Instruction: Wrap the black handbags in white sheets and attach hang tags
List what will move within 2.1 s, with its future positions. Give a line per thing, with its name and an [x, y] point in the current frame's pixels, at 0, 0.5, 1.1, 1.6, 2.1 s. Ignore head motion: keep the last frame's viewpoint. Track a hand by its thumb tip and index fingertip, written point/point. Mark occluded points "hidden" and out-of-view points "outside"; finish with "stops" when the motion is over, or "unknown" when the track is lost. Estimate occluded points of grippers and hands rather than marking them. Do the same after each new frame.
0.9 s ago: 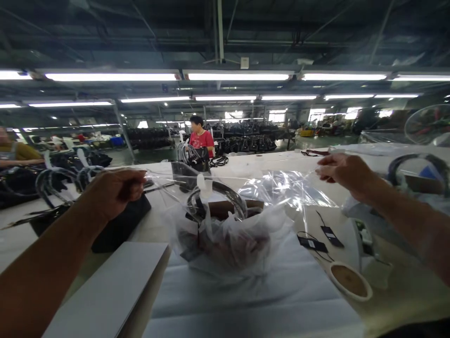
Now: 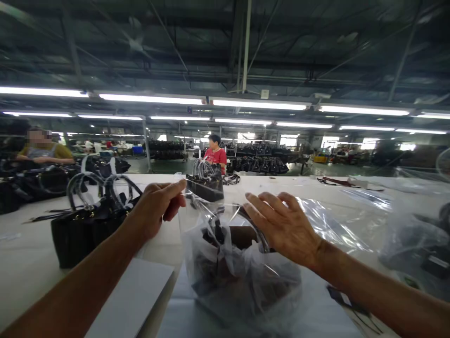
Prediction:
handbag wrapped in white sheet: [243, 272] [245, 271] [239, 270] [227, 267] [240, 266]
clear plastic bag: [239, 249] [242, 252] [236, 252] [225, 251] [237, 251]
right hand: [260, 223]/[244, 213] [252, 206]/[251, 212] [245, 231]/[244, 229] unknown

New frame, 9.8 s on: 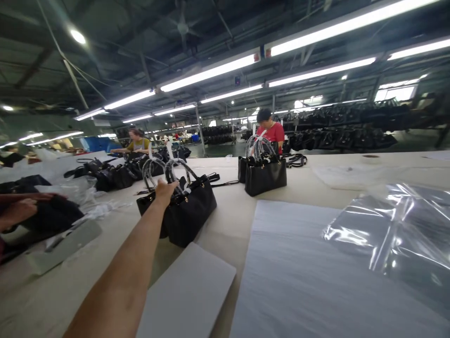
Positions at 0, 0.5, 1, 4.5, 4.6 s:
black handbag with gold emblem: [190, 211] [196, 211] [224, 209] [406, 322] [406, 322]

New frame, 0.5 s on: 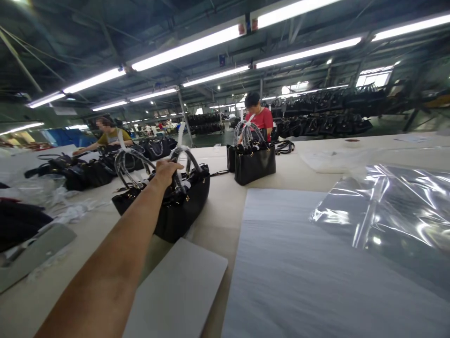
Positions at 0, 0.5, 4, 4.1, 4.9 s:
black handbag with gold emblem: [183, 205] [211, 202] [394, 298] stops
white wrapping sheet: [309, 268] [309, 268] [309, 268] [309, 268] outside
left hand: [185, 164]/[178, 164] [160, 94]/[159, 98] outside outside unknown

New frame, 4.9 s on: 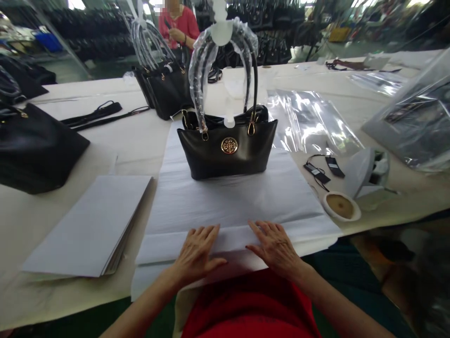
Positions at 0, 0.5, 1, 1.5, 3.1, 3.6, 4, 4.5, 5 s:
black handbag with gold emblem: [229, 148] [229, 148] [229, 148] [229, 148] [229, 148] [229, 148] [229, 148] [229, 148] [212, 128]
white wrapping sheet: [232, 205] [235, 217] [235, 214] [240, 216] hidden [230, 183] [232, 180] [230, 151] [228, 147]
left hand: [224, 261]/[220, 227] [215, 279]/[230, 265] [226, 281]/[229, 255] [236, 261]/[242, 258] unknown
right hand: [247, 244]/[249, 225] [256, 259]/[253, 248] [247, 251]/[244, 232] [249, 242]/[244, 231] unknown

